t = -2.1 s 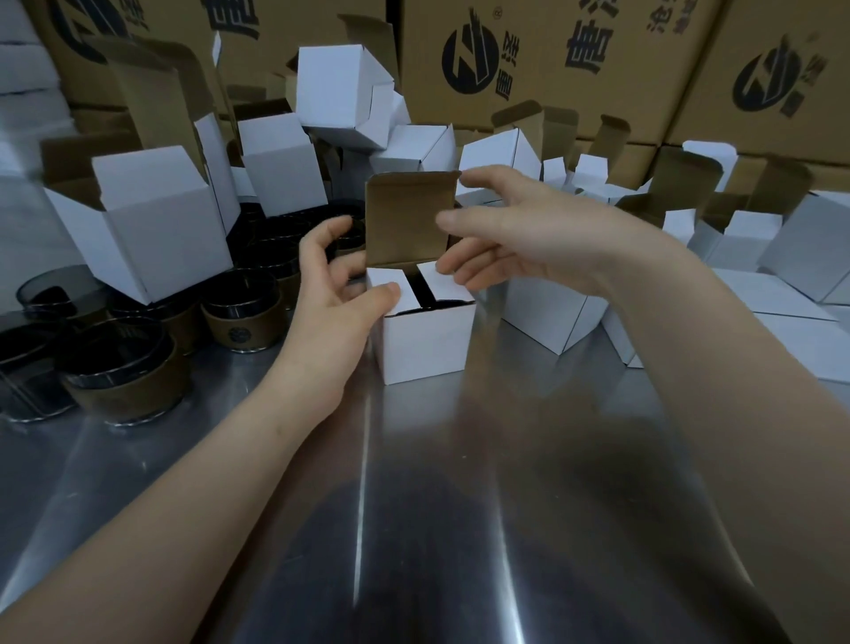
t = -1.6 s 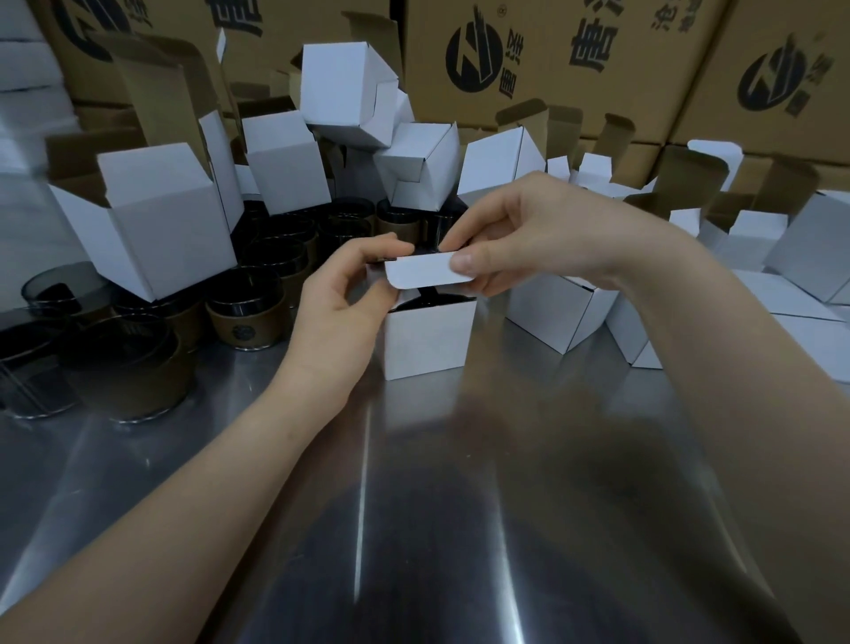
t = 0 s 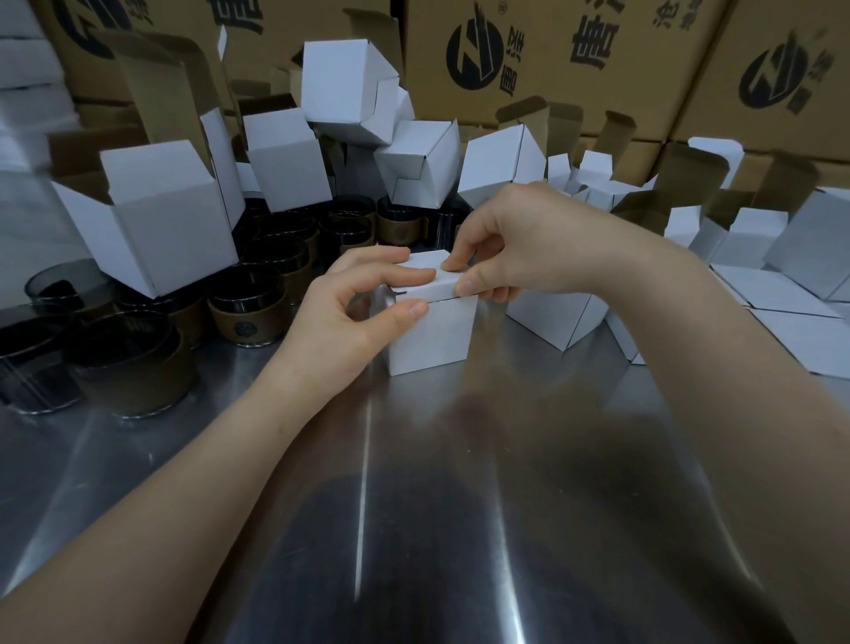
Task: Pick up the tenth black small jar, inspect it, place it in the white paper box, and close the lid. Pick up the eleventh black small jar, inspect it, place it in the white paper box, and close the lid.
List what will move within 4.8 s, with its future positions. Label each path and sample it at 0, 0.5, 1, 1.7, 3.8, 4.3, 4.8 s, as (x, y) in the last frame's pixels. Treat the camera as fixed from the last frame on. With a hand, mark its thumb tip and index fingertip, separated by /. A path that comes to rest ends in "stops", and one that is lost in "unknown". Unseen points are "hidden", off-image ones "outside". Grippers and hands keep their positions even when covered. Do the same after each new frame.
small white paper box: (430, 319) (429, 318) (424, 315) (421, 279) (517, 250) stops
small black jar with brown sleeve: (248, 308) (248, 308) (248, 308) (248, 308) (240, 303) (240, 306) (358, 240)
left hand: (419, 307)/(431, 274) (425, 320)/(431, 297) (419, 309)/(433, 297) (379, 295)/(382, 250) unknown
right hand: (450, 284)/(445, 268) (442, 297)/(438, 282) (444, 291)/(469, 283) (415, 275)/(441, 245) (218, 320)/(288, 298) (227, 318)/(270, 298) (342, 251)/(378, 220)

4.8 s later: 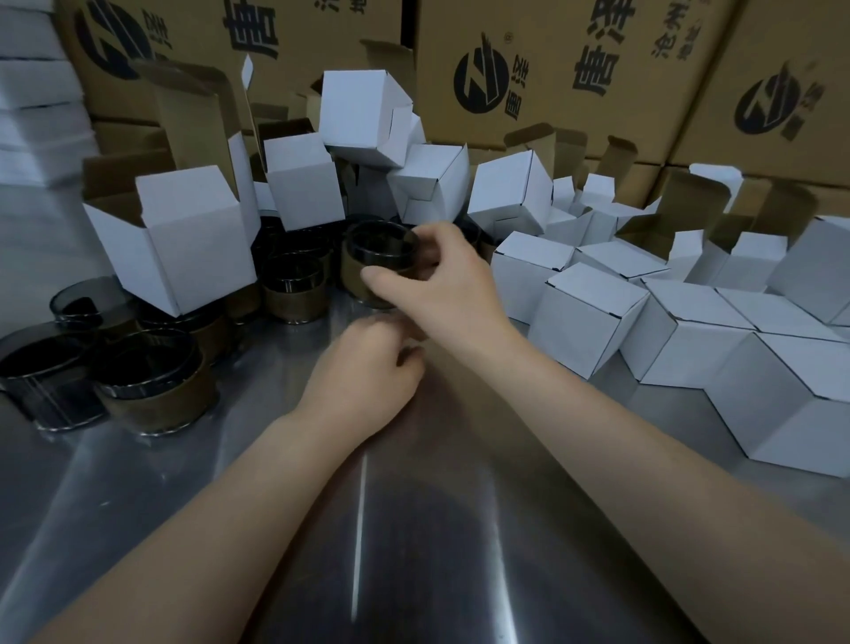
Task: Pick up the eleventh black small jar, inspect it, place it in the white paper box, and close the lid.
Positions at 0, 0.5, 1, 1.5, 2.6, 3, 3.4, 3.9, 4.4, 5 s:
small black jar with brown sleeve: (379, 263) (431, 286) (420, 289) (418, 288) (416, 282) (423, 280) (424, 279) (419, 279) (440, 291) (424, 302)
left hand: (411, 347)/(419, 360) (424, 329)/(400, 268) (424, 328)/(392, 252) (410, 335)/(399, 258) (412, 329)/(392, 262) (431, 320)/(405, 258) (428, 318)/(400, 247) (416, 324)/(387, 256) (441, 337)/(387, 237) (418, 348)/(405, 268)
right hand: (361, 272)/(396, 243) (413, 305)/(448, 268) (404, 321)/(436, 260) (401, 325)/(433, 260) (407, 316)/(436, 247) (416, 304)/(439, 250) (423, 306)/(436, 258) (412, 315)/(440, 251) (408, 307)/(440, 246) (392, 332)/(436, 242)

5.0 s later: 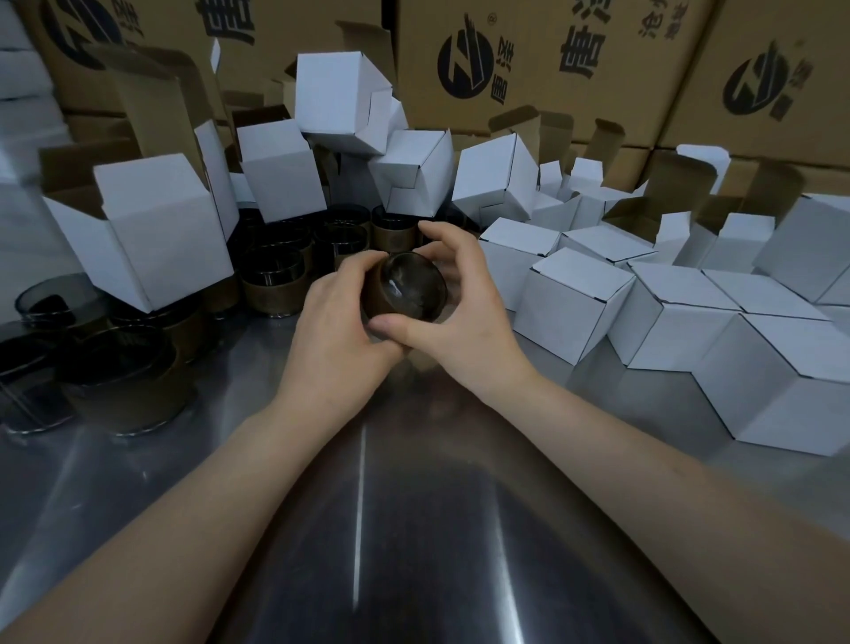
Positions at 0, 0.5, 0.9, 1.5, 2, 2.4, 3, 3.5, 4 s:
small black jar with brown sleeve: (405, 291) (385, 280) (386, 280) (387, 274) (393, 265) (393, 263) (375, 261) (394, 285) (404, 266)
left hand: (402, 338)/(386, 257) (411, 327)/(365, 246) (410, 329)/(357, 242) (416, 317)/(364, 242) (392, 288)/(347, 258) (364, 274)/(353, 259) (339, 252)/(371, 250) (327, 235)/(401, 277) (385, 283)/(398, 268)
right hand: (373, 323)/(416, 229) (408, 328)/(400, 246) (414, 321)/(402, 250) (403, 313)/(404, 238) (403, 307)/(419, 260) (420, 274)/(427, 243) (420, 270)/(413, 248) (410, 293)/(409, 229) (433, 245)/(404, 262)

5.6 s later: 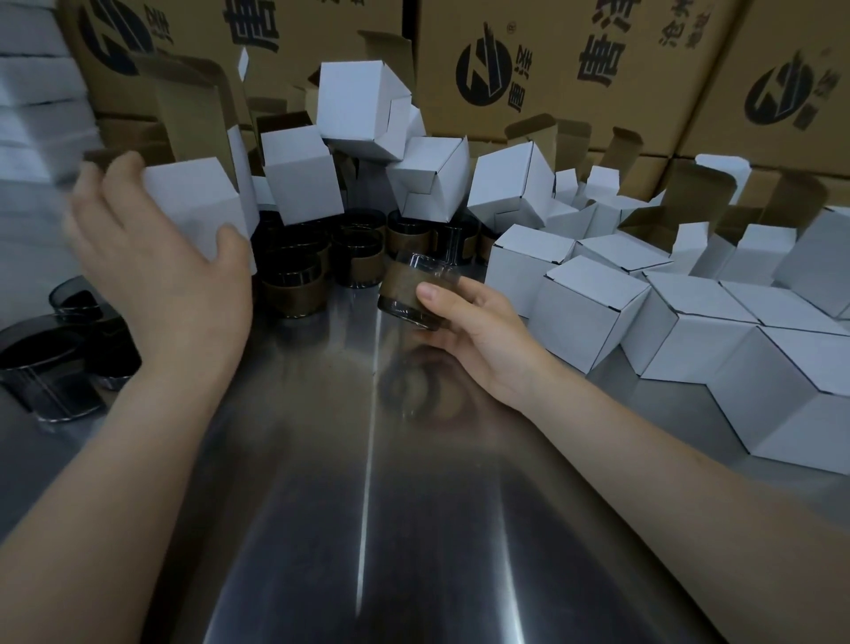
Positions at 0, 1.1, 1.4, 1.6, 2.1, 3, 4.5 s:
small black jar with brown sleeve: (417, 289) (486, 235) (500, 205) (491, 193) (425, 217) (442, 255) hidden
small white paper box: (189, 223) (380, 287) (394, 305) (404, 308) (422, 326) (445, 338) (450, 341)
left hand: (221, 222)/(136, 166) (392, 280)/(379, 260) (414, 294)/(393, 260) (419, 280)/(407, 275) (405, 291)/(381, 220) (434, 329)/(403, 247) (453, 341)/(431, 238)
right hand: (420, 294)/(407, 285) (495, 227)/(482, 227) (507, 202)/(488, 203) (490, 202)/(482, 193) (419, 243)/(437, 186) (435, 282)/(429, 210) (433, 333)/(473, 312)

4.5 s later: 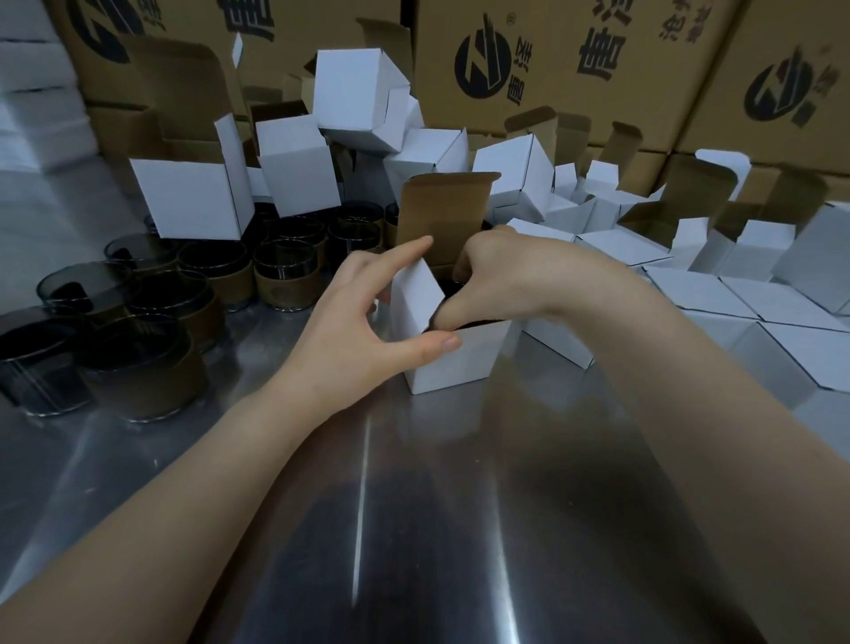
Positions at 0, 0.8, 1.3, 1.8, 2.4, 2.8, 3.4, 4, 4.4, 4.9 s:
small white paper box: (449, 335) (431, 328) (429, 328) (431, 329) (432, 329) (432, 328) (431, 327) (428, 320) (425, 302) (469, 293)
left hand: (452, 335)/(431, 230) (400, 282)/(423, 246) (404, 286)/(401, 235) (397, 279)/(431, 252) (424, 300)/(439, 268) (425, 304)/(441, 274) (415, 304)/(443, 294) (421, 301)/(404, 226) (401, 276)/(385, 258) (393, 307)/(410, 307)
right hand: (432, 327)/(472, 306) (454, 253)/(466, 216) (455, 170)/(451, 228) (461, 268)/(440, 265) (448, 291)/(438, 270) (448, 299)/(442, 276) (442, 293)/(441, 290) (444, 296)/(432, 267) (425, 299)/(430, 267) (467, 286)/(486, 255)

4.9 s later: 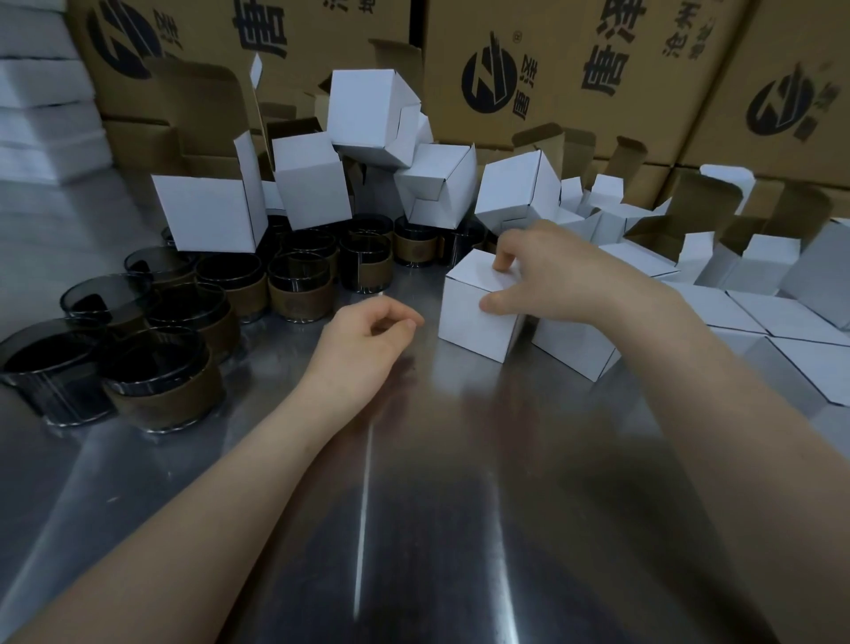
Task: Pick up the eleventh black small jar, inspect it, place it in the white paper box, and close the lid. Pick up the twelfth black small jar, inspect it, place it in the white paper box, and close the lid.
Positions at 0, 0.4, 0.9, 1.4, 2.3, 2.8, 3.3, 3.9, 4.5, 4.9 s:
small white paper box: (481, 307) (501, 303) (520, 289) stops
small black jar with brown sleeve: (301, 287) (301, 287) (300, 284) (310, 292) (401, 295) (413, 287) (415, 288) (413, 276) (417, 287) (430, 292)
left hand: (405, 320)/(421, 320) (407, 323)/(426, 325) (326, 295)/(317, 249) (336, 308)/(307, 280) (420, 329)/(383, 227) (426, 333)/(377, 238) (427, 334)/(396, 253) (422, 312)/(399, 248) (414, 297)/(380, 244) (392, 308)/(405, 251)
right hand: (478, 299)/(496, 269) (507, 293)/(523, 271) (461, 266)/(455, 244) (436, 325)/(421, 320) (405, 339)/(418, 260) (416, 333)/(424, 264) (419, 330)/(432, 260) (407, 315)/(427, 249) (403, 318)/(432, 267) (410, 317)/(444, 246)

